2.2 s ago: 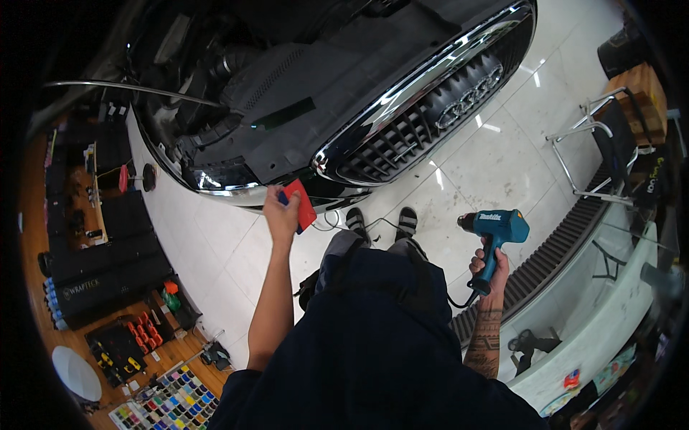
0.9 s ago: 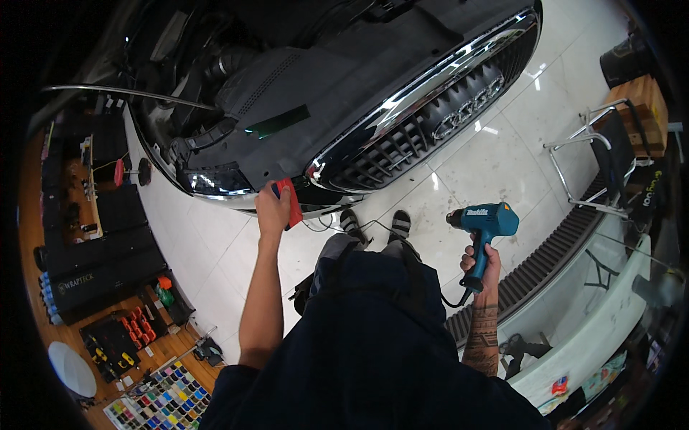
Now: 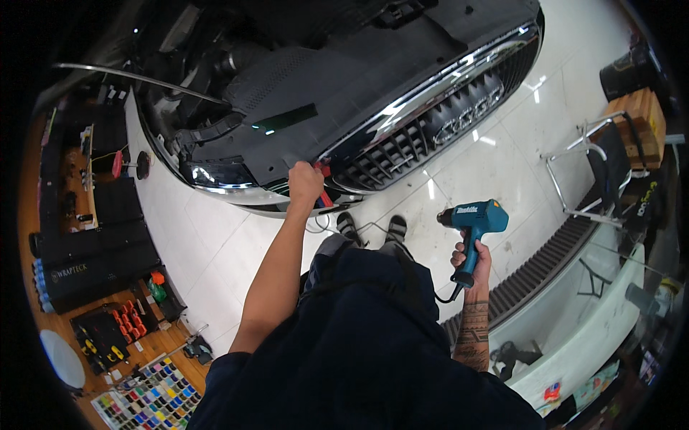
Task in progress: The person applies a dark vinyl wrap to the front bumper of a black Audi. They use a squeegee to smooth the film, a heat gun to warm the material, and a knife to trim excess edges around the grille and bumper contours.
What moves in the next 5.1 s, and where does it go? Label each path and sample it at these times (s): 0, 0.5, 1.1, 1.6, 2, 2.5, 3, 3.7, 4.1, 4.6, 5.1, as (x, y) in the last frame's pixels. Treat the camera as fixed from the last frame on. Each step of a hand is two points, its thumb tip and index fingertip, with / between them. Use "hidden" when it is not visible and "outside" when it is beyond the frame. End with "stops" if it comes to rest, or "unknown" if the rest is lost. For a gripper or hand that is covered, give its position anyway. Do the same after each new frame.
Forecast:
teal Makita heat gun: (475, 221) (471, 222) (348, 245) (239, 261) (241, 258) (231, 258) (161, 295) (232, 323) (232, 315) stops
left hand: (316, 169)/(310, 175) (318, 215)/(309, 176) (278, 304)/(282, 304) (265, 294)/(274, 299) (261, 286)/(264, 292) (244, 304)/(253, 287) (170, 295)/(168, 287) (231, 312)/(232, 310) (233, 305)/(234, 304) (232, 302)/(233, 302) (237, 300)/(238, 300)
right hand: (479, 240)/(464, 231) (474, 244)/(461, 234) (349, 297)/(355, 273) (245, 290)/(257, 261) (246, 289)/(259, 260) (241, 291)/(245, 259) (294, 176)/(300, 173) (289, 181)/(298, 177) (291, 183)/(299, 178) stops

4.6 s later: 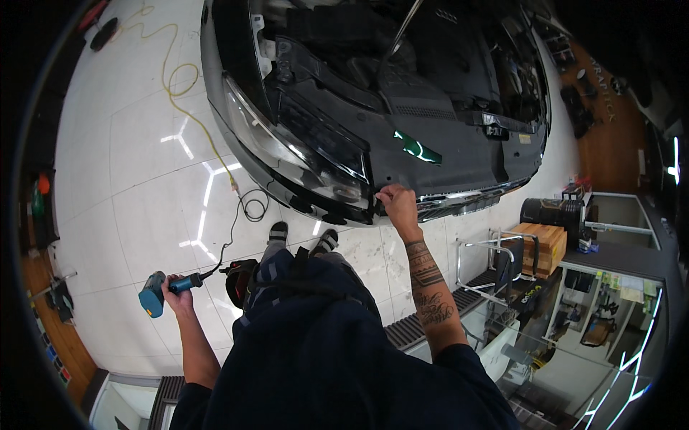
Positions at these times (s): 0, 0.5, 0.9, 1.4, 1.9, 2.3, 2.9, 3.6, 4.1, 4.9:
teal Makita heat gun: (158, 291) (162, 290) (157, 280) (162, 282) (159, 270) (159, 277) (154, 279) (150, 270) (171, 296) (300, 129)
left hand: (165, 278)/(166, 277) (169, 276)/(170, 275) (166, 267)/(168, 267) (171, 269)/(172, 269) (170, 260)/(172, 259) (167, 265)/(168, 264) (161, 264)/(162, 265) (157, 259)/(159, 260) (176, 282)/(179, 284) (270, 159)/(264, 142)
right hand: (379, 194)/(384, 192) (373, 195)/(380, 195) (376, 196)/(379, 196) (374, 192)/(380, 198) (374, 198)/(384, 194) (371, 191)/(378, 193) (364, 192)/(372, 198) (432, 206)/(437, 195) (428, 209)/(431, 201) (426, 200)/(423, 197)

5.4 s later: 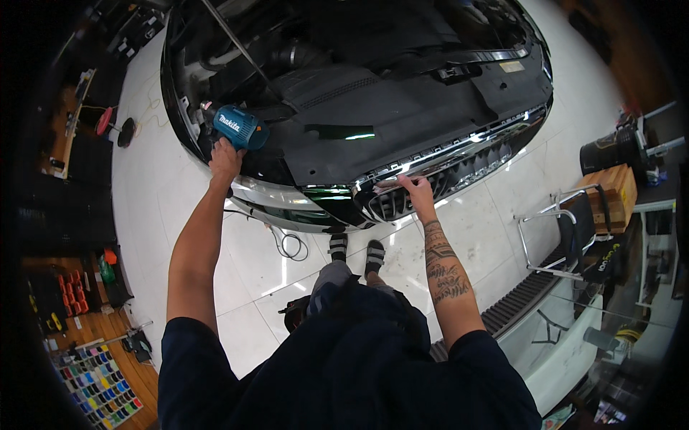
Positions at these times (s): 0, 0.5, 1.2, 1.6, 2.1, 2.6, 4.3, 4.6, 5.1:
slim utility knife: hidden hidden hidden hidden hidden (294, 308) (319, 228) (366, 227) (305, 209)
left hand: (241, 152)/(225, 143) (276, 171)/(270, 151) (323, 198)/(325, 187) (304, 200)/(289, 193) (285, 285)/(286, 282) (294, 315)/(292, 312) (317, 227)/(314, 217) (355, 220)/(357, 215) (316, 196)/(296, 202)
right hand: (399, 176)/(402, 184) (396, 175)/(402, 182) (396, 176)/(398, 183) (397, 176)/(398, 180) (397, 175)/(397, 179) (421, 169)/(414, 173) (395, 166)/(386, 159) (442, 165)/(434, 161) (450, 174)/(441, 174)

